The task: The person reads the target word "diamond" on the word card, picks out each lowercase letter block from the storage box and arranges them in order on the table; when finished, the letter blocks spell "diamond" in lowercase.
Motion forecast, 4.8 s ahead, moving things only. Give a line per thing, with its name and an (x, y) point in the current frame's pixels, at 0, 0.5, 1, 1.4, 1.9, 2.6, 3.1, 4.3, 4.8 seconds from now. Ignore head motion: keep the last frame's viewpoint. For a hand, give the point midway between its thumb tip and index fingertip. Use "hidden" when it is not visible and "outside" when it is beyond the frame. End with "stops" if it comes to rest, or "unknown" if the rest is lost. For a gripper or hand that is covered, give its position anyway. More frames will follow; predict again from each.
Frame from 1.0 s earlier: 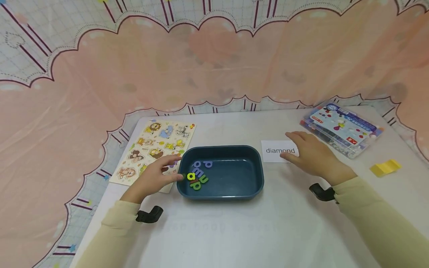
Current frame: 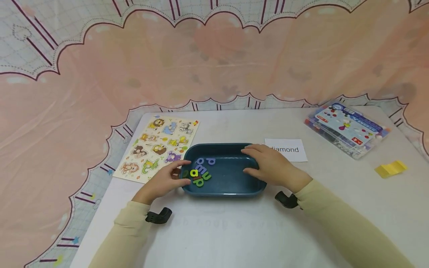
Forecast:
green letter d block: (198, 182) (198, 182) (198, 182) (198, 182) (199, 182) (205, 180) (207, 181) (212, 181) (216, 180)
right hand: (239, 161) (218, 171) (203, 180) (196, 181) (195, 184) (202, 180) (203, 181) (204, 180) (210, 178)

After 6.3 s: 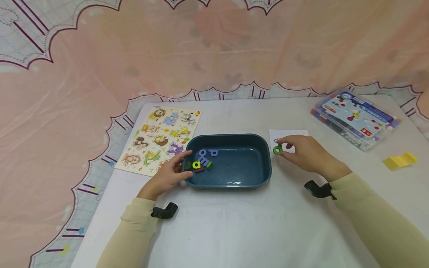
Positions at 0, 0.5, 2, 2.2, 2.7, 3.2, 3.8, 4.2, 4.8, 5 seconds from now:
right hand: (274, 148) (274, 152) (271, 154) (271, 154) (269, 145) (238, 151) (206, 164) (203, 168) (203, 168) (200, 170)

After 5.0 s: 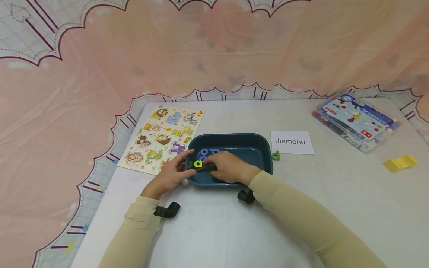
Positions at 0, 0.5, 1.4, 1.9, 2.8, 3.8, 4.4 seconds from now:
red letter i block: (201, 169) (201, 169) (203, 168) (204, 167) (207, 165) (224, 159) (250, 151)
right hand: (202, 169) (200, 172) (202, 172) (202, 172) (203, 165) (222, 155) (247, 147)

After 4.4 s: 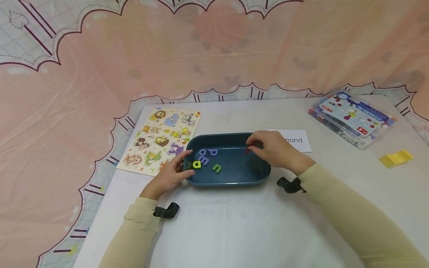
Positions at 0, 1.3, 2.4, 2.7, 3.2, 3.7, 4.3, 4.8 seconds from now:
red letter i block: (247, 150) (284, 153) (282, 154) stops
right hand: (244, 147) (280, 149) (277, 153) (277, 153) (274, 152) (274, 151) (275, 144) (256, 144)

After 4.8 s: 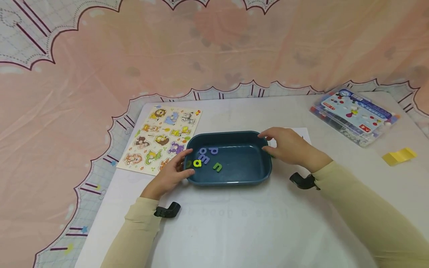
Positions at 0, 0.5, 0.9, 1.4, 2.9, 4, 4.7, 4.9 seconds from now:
yellow letter a block: (197, 163) (197, 163) (197, 163) (197, 163) (200, 167) stops
right hand: (257, 143) (227, 145) (222, 141) (213, 146) (197, 169) stops

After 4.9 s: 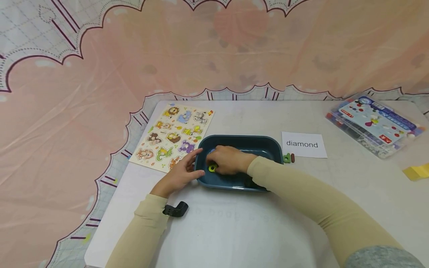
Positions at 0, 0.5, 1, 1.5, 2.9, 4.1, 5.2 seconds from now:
yellow letter a block: (212, 168) (212, 168) (212, 167) (222, 154) (304, 153) (298, 157) (299, 158)
right hand: (206, 168) (207, 167) (207, 166) (217, 154) (300, 153) (294, 156) (292, 146)

